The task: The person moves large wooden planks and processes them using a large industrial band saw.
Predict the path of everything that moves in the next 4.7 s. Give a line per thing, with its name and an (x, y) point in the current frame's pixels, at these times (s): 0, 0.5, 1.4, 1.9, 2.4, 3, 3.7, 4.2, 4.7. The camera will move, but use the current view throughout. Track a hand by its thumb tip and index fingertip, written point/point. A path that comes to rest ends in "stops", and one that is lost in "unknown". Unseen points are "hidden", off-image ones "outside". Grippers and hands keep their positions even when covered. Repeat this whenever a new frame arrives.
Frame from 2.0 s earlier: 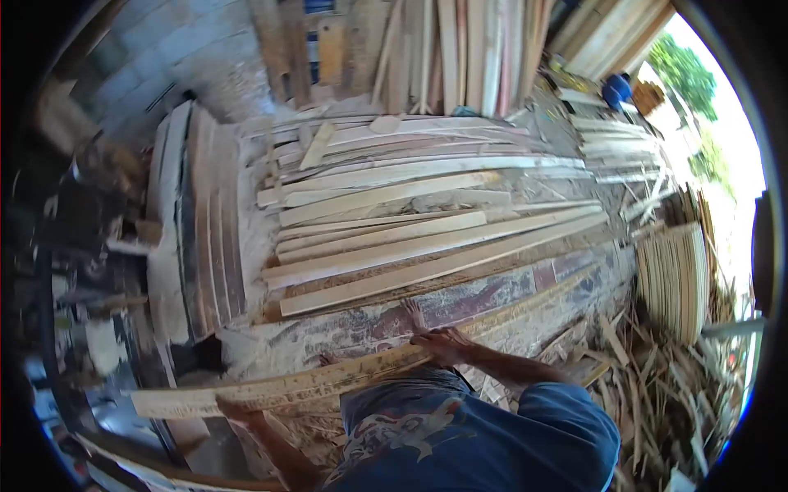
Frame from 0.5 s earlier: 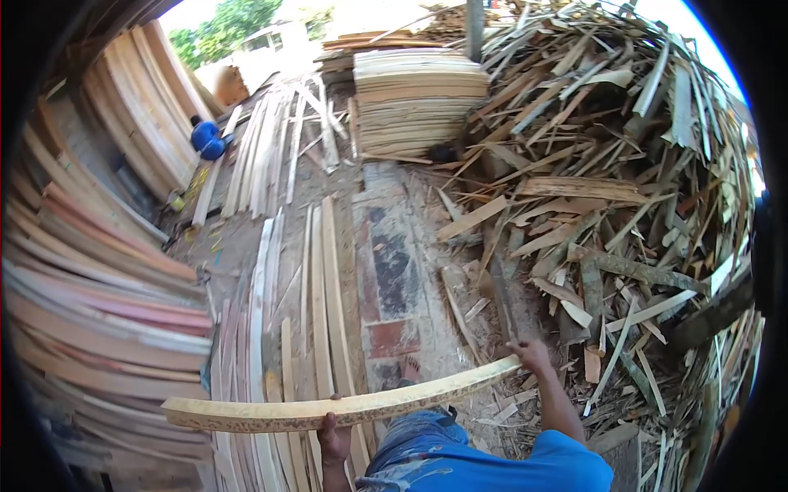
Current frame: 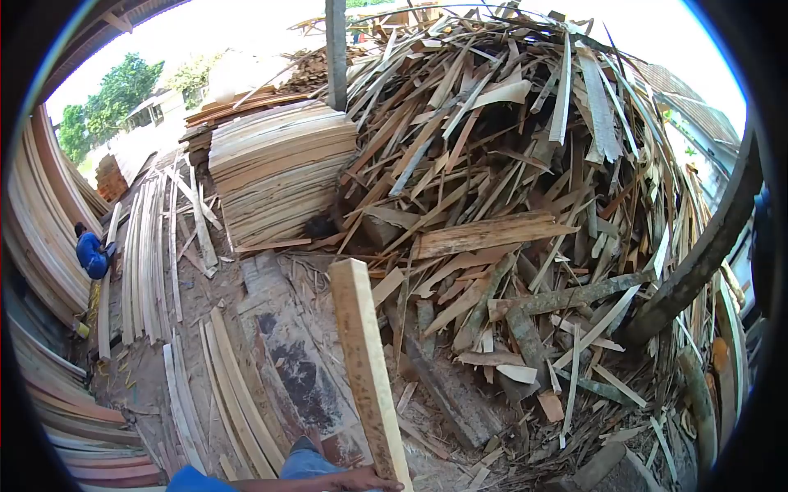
thick bark-edged plank: (344, 328) (409, 13) hidden hidden hidden hidden hidden hidden hidden
long thin wood strip: hidden hidden (396, 20) (356, 53) (294, 119) (248, 87) hidden hidden hidden

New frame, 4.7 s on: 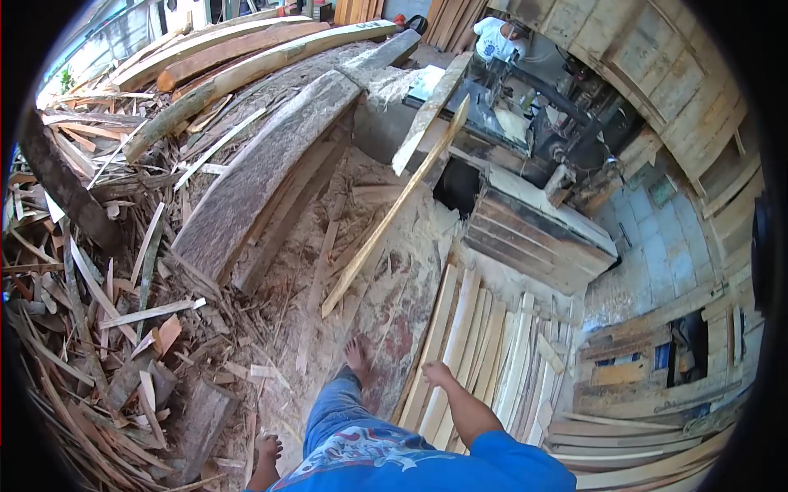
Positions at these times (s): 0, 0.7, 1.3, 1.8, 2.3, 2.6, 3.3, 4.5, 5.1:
narrow tapered wood offcut: (394, 209) (417, 199) (282, 223) (130, 265) hidden hidden hidden hidden hidden
mottled bark-covered slab: (431, 111) (431, 111) (431, 111) (431, 111) (431, 111) (431, 111) (494, 87) (486, 123) (485, 150)
left hand: (276, 434)/(277, 434) (379, 201)/(376, 209) unknown
right hand: (422, 367)/(421, 369) (464, 115)/(471, 120) unknown

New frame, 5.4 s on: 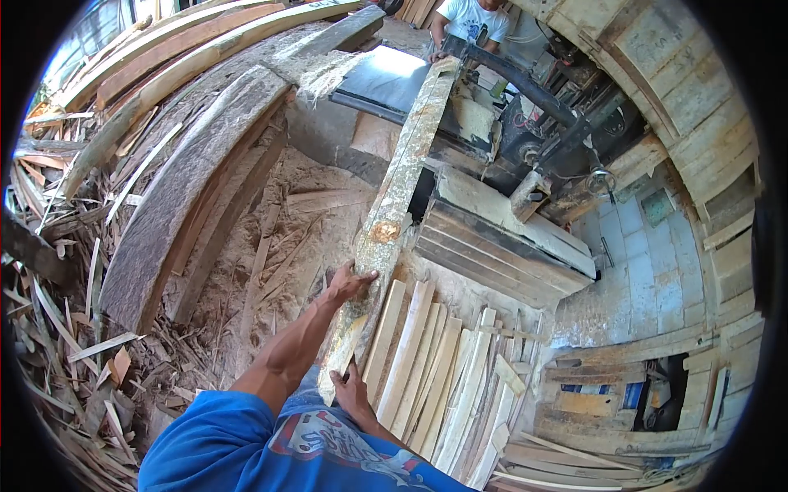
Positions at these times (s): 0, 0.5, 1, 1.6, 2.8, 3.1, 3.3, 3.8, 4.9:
mottled bark-covered slab: (385, 228) (319, 457) outside outside (189, 118) (109, 257) (104, 347) hidden hidden
left hand: (379, 275)/(361, 265) (347, 352)/(337, 332) (306, 426)/(306, 412) (263, 430)/(270, 428) (194, 404)/(204, 430) outside outside unknown
right hand: (333, 372)/(349, 363) (310, 447)/(324, 439) outside/(293, 483) outside (353, 151)/(359, 158) (308, 191)/(284, 203) (184, 271)/(173, 298) unknown

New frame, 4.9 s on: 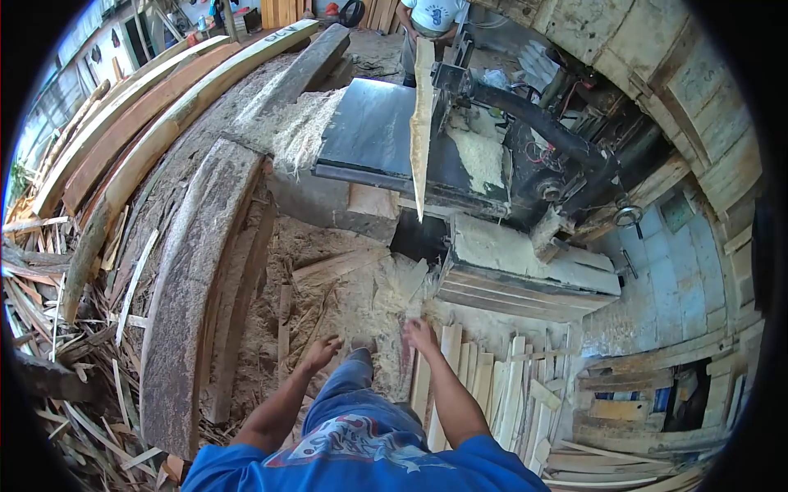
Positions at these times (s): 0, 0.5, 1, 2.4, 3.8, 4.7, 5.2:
pale wavy-edged plank: (421, 123) (424, 133) (422, 165) (393, 372) (371, 452) (441, 95) (441, 95)
pale sawn board: hidden hidden hidden hidden hidden (405, 281) (517, 438)
left hand: (340, 341)/(337, 337) (400, 207)/(400, 222) (401, 250)/(410, 266) (366, 449)/(378, 452) outside (344, 223)/(343, 217) (324, 370)/(320, 372)
right hand: (407, 320)/(405, 320) (419, 239)/(428, 237) (412, 282)/(410, 280) (375, 483)/(376, 471) outside (393, 288)/(415, 271) (510, 418)/(531, 399)

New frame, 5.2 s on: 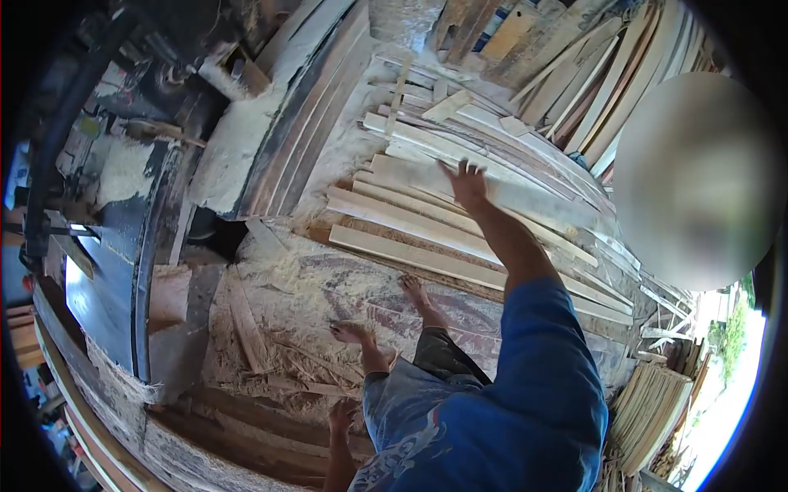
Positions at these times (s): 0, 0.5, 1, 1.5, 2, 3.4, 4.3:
pale wavy-edged plank: (74, 252) (74, 252) (74, 252) (74, 252) (68, 245) (171, 321) (372, 412)
pale sawn board: (490, 194) (527, 173) hidden hidden hidden hidden hidden
left hand: (343, 402)/(346, 400) (367, 344)/(360, 333) (336, 411)/(341, 408) (274, 350)/(284, 346) (115, 294)/(126, 291) (246, 324)/(264, 322) (418, 389)/(421, 376)
right hand: (458, 191)/(441, 158) (401, 333)/(391, 323) (367, 247)/(367, 238) (210, 259)/(219, 252) (119, 268)/(116, 238) (351, 370)/(348, 347) (498, 389)/(483, 375)

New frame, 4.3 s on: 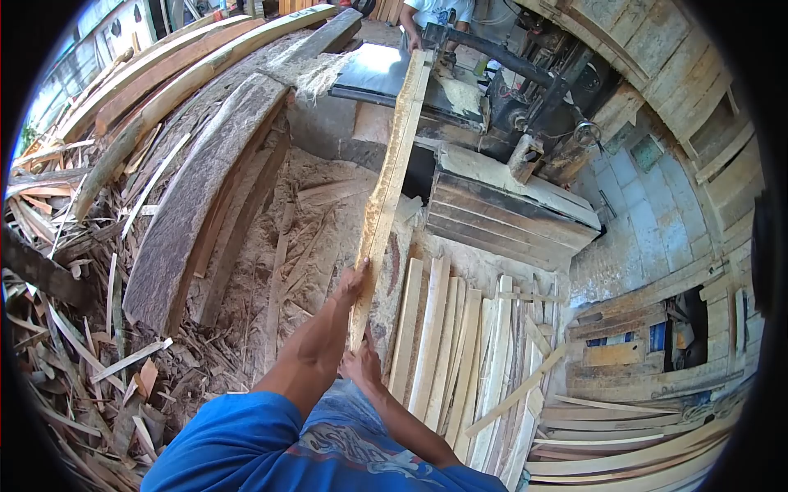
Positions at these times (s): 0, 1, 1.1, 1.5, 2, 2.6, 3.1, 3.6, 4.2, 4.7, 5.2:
pale wavy-edged plank: (387, 197) (349, 325) (351, 322) (385, 183) (414, 104) (434, 102) (434, 102) (434, 102) (434, 102) (434, 102) (424, 62)
wide pale sawn board: hidden (396, 323) (409, 320) (415, 283) (393, 276) (427, 402) (484, 432) hidden hidden hidden hidden
left hand: (369, 259)/(363, 277) (342, 411)/(352, 417) (342, 410)/(350, 415) (367, 296)/(367, 305) (402, 150)/(382, 147) (432, 349)/(428, 342) (367, 423)/(370, 414) (362, 352)/(361, 346) (308, 265)/(305, 267) (328, 224)/(325, 230) (381, 92)/(378, 99)
right hand: (348, 352)/(364, 333) (363, 488)/(370, 478) (385, 489)/(393, 480) (376, 488)/(379, 481) outside outside (367, 489)/(365, 485) outside (617, 147)/(681, 147) (493, 20)/(516, 7) (414, 78)/(431, 80)

